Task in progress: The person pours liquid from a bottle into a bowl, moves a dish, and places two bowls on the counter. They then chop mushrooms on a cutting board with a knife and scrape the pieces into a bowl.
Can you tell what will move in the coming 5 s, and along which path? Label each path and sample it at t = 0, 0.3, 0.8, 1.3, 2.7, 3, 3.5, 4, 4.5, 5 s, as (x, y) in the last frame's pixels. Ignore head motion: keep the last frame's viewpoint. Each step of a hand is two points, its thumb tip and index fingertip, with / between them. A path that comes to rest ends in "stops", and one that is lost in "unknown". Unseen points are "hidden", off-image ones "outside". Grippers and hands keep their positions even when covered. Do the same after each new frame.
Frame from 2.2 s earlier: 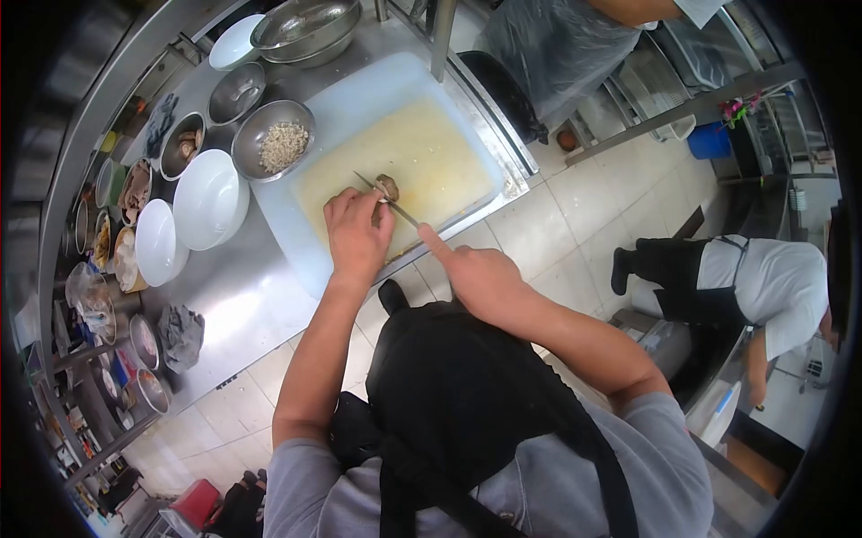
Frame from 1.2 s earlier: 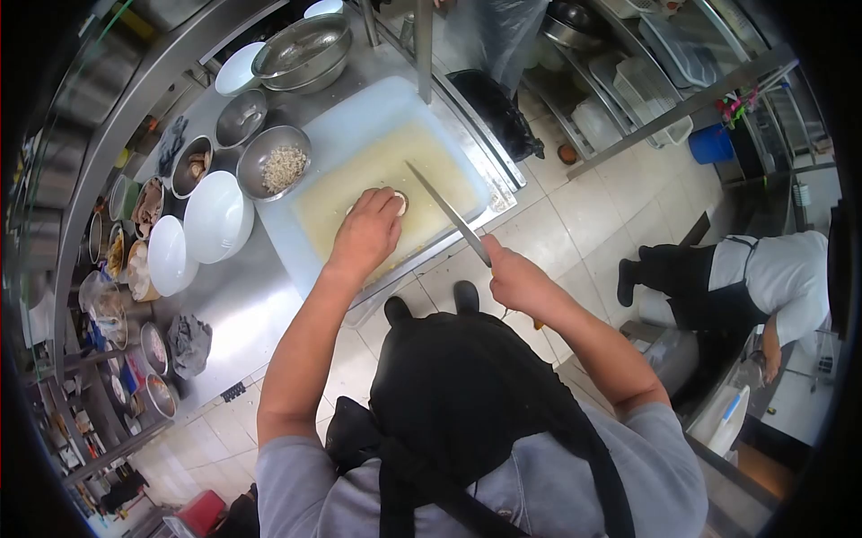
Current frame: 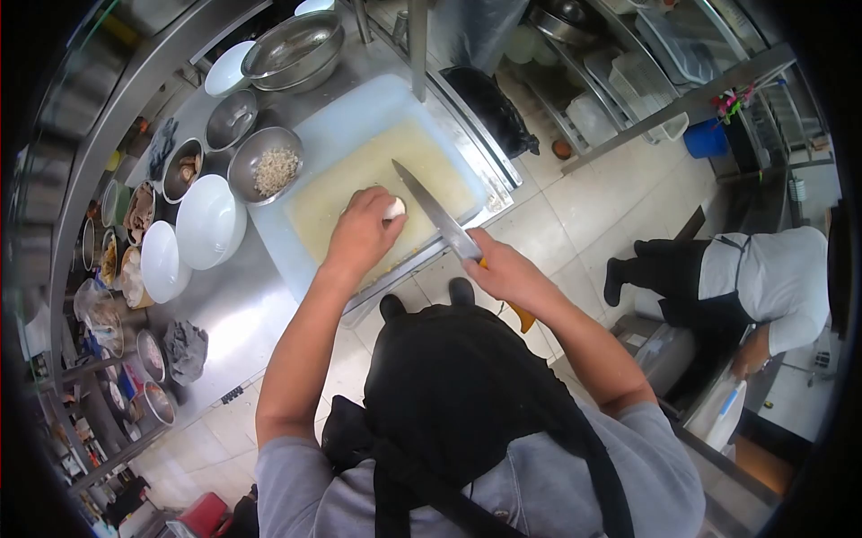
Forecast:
kitchen knife with yellow handle: (459, 241) (463, 240) (458, 249) (434, 232) (415, 244) (427, 253) (423, 228) (462, 231) (447, 241) (467, 235)
cut mushroom pieces: hidden (352, 214) (352, 214) (352, 214) (352, 214) (352, 214) (365, 197) (347, 202) (346, 201) (345, 211)
left hand: (398, 222)/(392, 198) (408, 242)/(396, 208) (418, 249)/(394, 207) unknown
right hand: (473, 267)/(472, 237) (473, 260)/(466, 221) (476, 267)/(463, 231) (444, 245)/(433, 211) (427, 261)/(416, 226) (443, 272)/(432, 229) (432, 245)/(423, 203) (472, 244)/(467, 206) (468, 266)/(454, 228) (481, 256)/(472, 218)

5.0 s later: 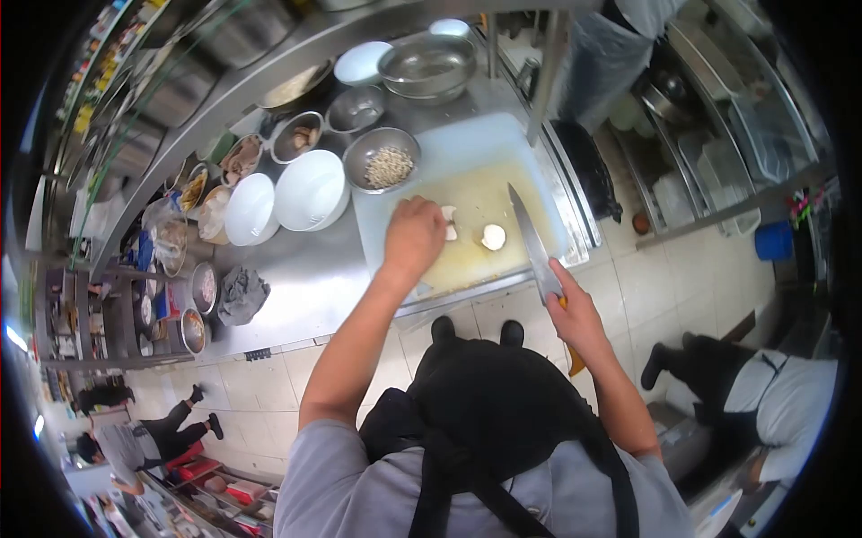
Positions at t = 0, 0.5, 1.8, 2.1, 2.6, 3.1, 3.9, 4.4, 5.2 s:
kitchen knife with yellow handle: (544, 276) (549, 267) (542, 273) (547, 275) (547, 272) (513, 285) (510, 272) (503, 272) (499, 274)
cut mushroom pieces: (448, 222) (433, 226) (442, 219) (450, 218) (448, 223) (458, 227) stops
left hand: (439, 221)/(436, 219) (456, 265)/(456, 252) (475, 247)/(480, 235) (488, 247)/(495, 238) (443, 235)/(445, 218) (454, 239)/(453, 222) (459, 244)/(463, 235) stops
right hand: (551, 297)/(552, 262) (557, 291)/(559, 257) (548, 297)/(552, 262) (553, 298)/(555, 266) (555, 307)/(556, 275) (532, 317)/(528, 291) (533, 315)/(529, 293) (525, 313)/(522, 297) (524, 314)/(520, 297)

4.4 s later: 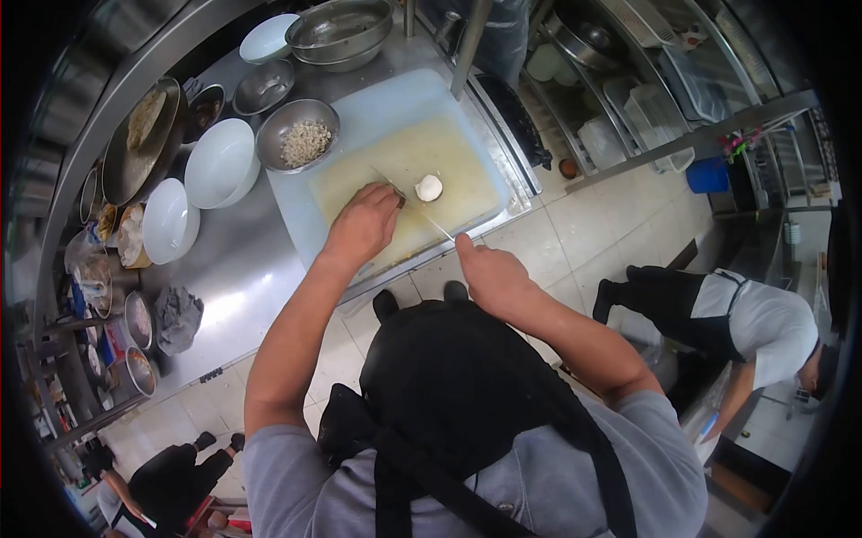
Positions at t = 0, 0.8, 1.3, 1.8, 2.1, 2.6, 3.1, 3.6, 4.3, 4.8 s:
right hand: (479, 273)/(473, 257) (478, 275)/(470, 258) (486, 278)/(473, 249) (478, 273)/(470, 248) (478, 271)/(473, 250) (480, 269)/(473, 252) (479, 270)/(473, 252) (477, 268)/(471, 249) (481, 269)/(471, 246) (474, 267)/(458, 241)

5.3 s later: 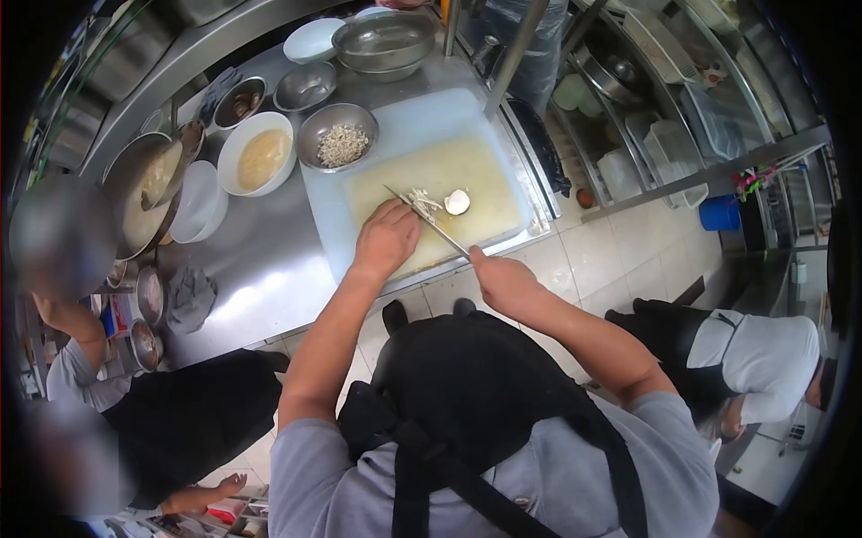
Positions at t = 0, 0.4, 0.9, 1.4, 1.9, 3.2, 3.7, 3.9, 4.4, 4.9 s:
kitchen knife with yellow handle: (457, 247) (483, 239) (517, 232) (494, 243) (502, 246) (472, 239) (473, 246) (471, 241) stops
cut mushroom pieces: (422, 204) (425, 205) (426, 205) (426, 205) (433, 204) stops
left hand: (415, 222)/(413, 220) (411, 215)/(412, 208) (448, 204)/(448, 195) (403, 229)/(415, 202) (429, 211)/(426, 197) (433, 208)/(432, 205) (431, 209)/(430, 206) (430, 213)/(431, 206) (424, 212)/(428, 207) (424, 213)/(423, 210)
right hand: (495, 283)/(486, 262) (506, 273)/(503, 255) (533, 266)/(532, 247) (516, 276)/(512, 257) (517, 279)/(520, 261) (499, 287)/(496, 266) (501, 286)/(498, 267) (499, 283)/(495, 264) (500, 290)/(494, 269) (498, 278)/(492, 255)

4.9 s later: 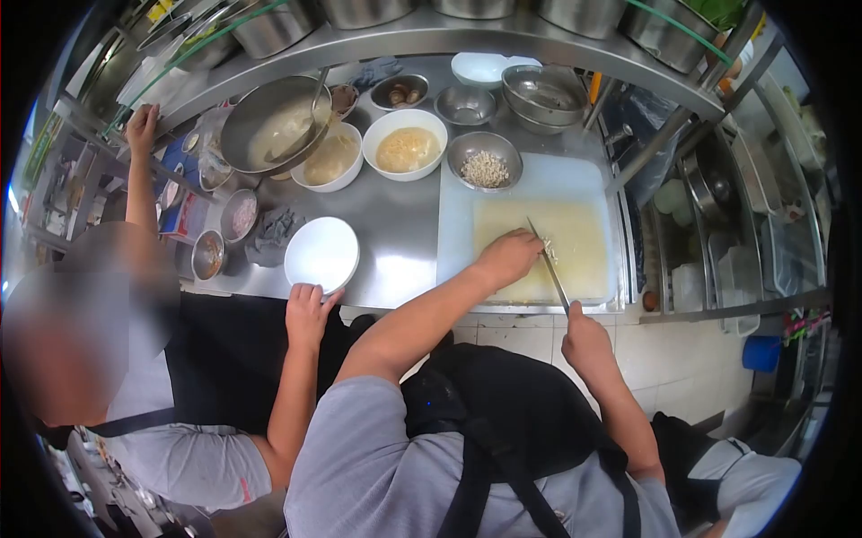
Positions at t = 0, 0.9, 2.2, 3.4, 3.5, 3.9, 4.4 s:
left hand: (536, 255)/(536, 253) (530, 255)/(531, 254) (529, 253)/(529, 251) (521, 257)/(519, 257) stops

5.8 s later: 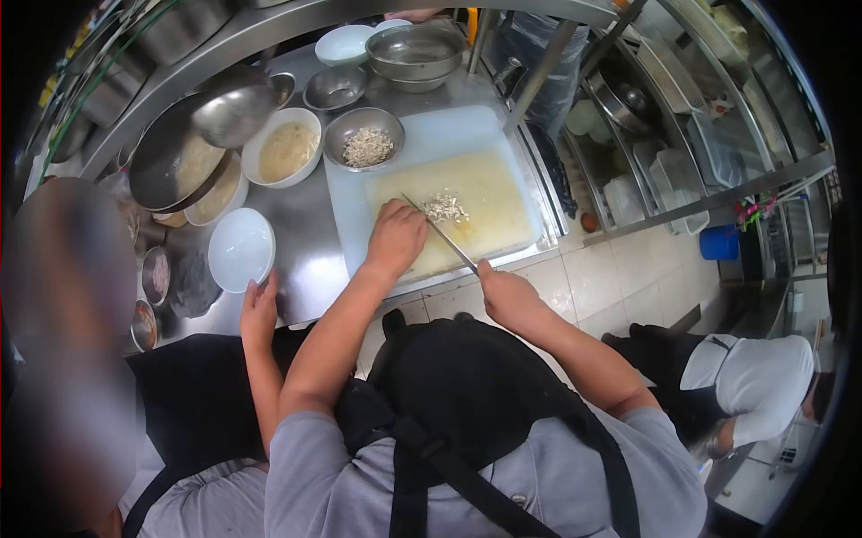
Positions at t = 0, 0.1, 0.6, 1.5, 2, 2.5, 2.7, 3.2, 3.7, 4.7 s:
kitchen knife with yellow handle: (466, 260) (464, 255) (488, 261) (475, 265) (467, 263) (466, 263) (469, 265) (465, 261) (462, 261) (499, 253)
left hand: (422, 222)/(421, 224) (420, 222)/(418, 223) (391, 230)/(385, 224) (417, 219)/(413, 221) (411, 221)/(407, 223) (411, 225)/(407, 225) (411, 224)/(406, 227) (409, 229)/(407, 231) (208, 183)/(215, 174) (407, 238)/(400, 211)
right hand: (494, 294)/(489, 275) (493, 290)/(488, 272) (513, 293)/(507, 276) (503, 295)/(496, 276) (500, 296)/(491, 275) (496, 293)/(488, 272) (499, 296)/(492, 272) (496, 293)/(490, 271) (493, 295)/(491, 276) (519, 283)/(516, 262)

